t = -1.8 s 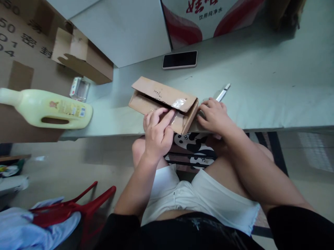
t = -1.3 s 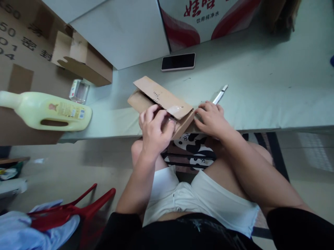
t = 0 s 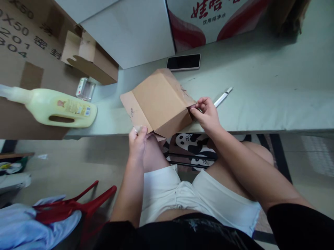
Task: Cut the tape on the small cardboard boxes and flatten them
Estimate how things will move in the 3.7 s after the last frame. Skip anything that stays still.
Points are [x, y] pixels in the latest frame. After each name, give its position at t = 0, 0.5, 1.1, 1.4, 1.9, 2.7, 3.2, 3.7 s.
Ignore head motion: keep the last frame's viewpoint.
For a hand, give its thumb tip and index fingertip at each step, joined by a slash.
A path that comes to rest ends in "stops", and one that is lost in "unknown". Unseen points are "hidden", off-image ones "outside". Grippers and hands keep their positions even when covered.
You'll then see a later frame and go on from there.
small brown cardboard box: [159, 106] [157, 104] [161, 102] [161, 104] [165, 107] [148, 117] [172, 69] [157, 79]
left hand: [147, 125]/[145, 125] [141, 125]/[142, 121] [143, 123]/[146, 122] [144, 124]/[146, 123] [140, 126]/[138, 126] [110, 128]/[122, 124] [133, 85]/[141, 82] [128, 86]/[134, 85]
right hand: [191, 108]/[193, 103] [186, 112]/[182, 105] [180, 120]/[181, 102] [183, 115]/[185, 111] [189, 114]/[194, 121] [191, 105]/[192, 99] [210, 87]/[207, 97] [179, 107]/[186, 113]

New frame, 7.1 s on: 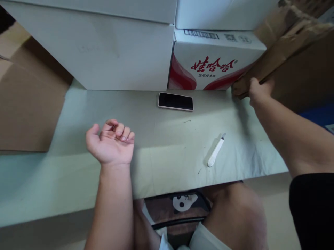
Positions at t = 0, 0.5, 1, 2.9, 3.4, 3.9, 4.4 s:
small brown cardboard box: [269, 59] [272, 65] [277, 73] stops
small brown cardboard box with torn flaps: [29, 97] [29, 97] [29, 97] outside [184, 155] [203, 180] [189, 152]
left hand: [96, 122]/[112, 125] [94, 121]/[113, 127] [70, 127]/[93, 132] unknown

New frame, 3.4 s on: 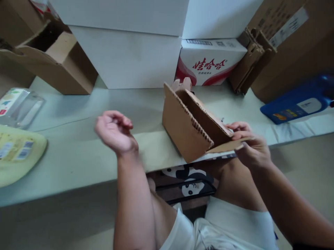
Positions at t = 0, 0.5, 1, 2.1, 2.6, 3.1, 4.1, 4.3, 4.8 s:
small brown cardboard box with torn flaps: [196, 125] [204, 128] [190, 121] [192, 125] [190, 123] [170, 96] [188, 107] [181, 112] [171, 120]
left hand: [95, 117]/[118, 118] [145, 105]/[163, 98] [165, 103]/[173, 105] [176, 110]/[181, 107] [170, 111]/[176, 108] [155, 107]/[158, 106] unknown
right hand: [236, 144]/[231, 140] [247, 133]/[248, 116] [230, 115]/[238, 98] [223, 120]/[221, 114] [233, 116]/[218, 115] [217, 130]/[204, 113] [218, 123]/[211, 114] [214, 125]/[207, 119] [213, 123]/[208, 122]

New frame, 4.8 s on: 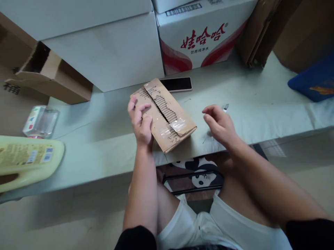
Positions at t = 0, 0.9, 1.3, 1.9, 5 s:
small brown cardboard box with torn flaps: [164, 115] [165, 108] stops
white utility knife: [225, 108] [213, 111] [214, 141] [200, 140] [212, 105]
left hand: [148, 116]/[150, 107] [171, 132]/[175, 120] [171, 133]/[175, 123] [171, 133]/[175, 127] [187, 140]/[171, 125]
right hand: [203, 116]/[200, 114] [205, 130]/[205, 109] [215, 158]/[203, 150] [196, 148]/[189, 144] [200, 123]/[204, 108]

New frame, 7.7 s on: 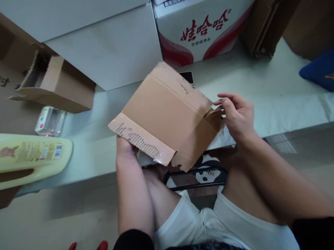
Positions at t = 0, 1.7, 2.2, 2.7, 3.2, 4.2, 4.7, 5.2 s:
small brown cardboard box with torn flaps: [167, 118] [322, 8] [265, 10] [255, 34] stops
small brown cardboard box with notched flaps: [60, 83] [60, 83] [60, 83] [60, 83] [60, 83] [125, 129] [148, 130] [142, 137]
left hand: [126, 116]/[129, 110] [120, 118]/[124, 117] [115, 118]/[119, 119] [110, 119]/[115, 121] [93, 127]/[95, 130] [51, 164]/[58, 163] [56, 139]/[65, 122] [47, 136]/[85, 135]
right hand: [220, 98]/[216, 98] [318, 56]/[320, 60] [245, 49]/[270, 25] [242, 67]/[243, 68] [97, 99]/[92, 95] [139, 139]/[133, 146] [176, 137]/[166, 129] [177, 143]/[171, 140]

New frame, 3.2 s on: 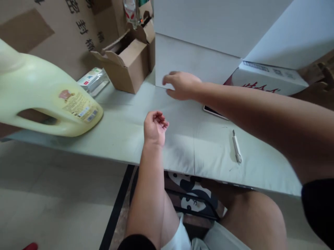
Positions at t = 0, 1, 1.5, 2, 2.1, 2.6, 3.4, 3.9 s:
small brown cardboard box with notched flaps: [127, 64] [167, 125] [191, 137] [184, 141] [186, 138] [187, 140] [193, 135] [183, 126]
left hand: [156, 112]/[160, 115] [104, 124]/[110, 127] [158, 112]/[163, 101] [154, 106]/[168, 119] [155, 108]/[168, 124] [157, 111]/[169, 129] [182, 116]/[182, 112] [166, 111]/[164, 107]
right hand: [167, 92]/[163, 86] [208, 145]/[200, 148] [241, 159]/[241, 149] [237, 164]/[235, 159] [240, 162]/[239, 150] [226, 155]/[221, 156] [231, 157]/[231, 143] [232, 150]/[223, 135]

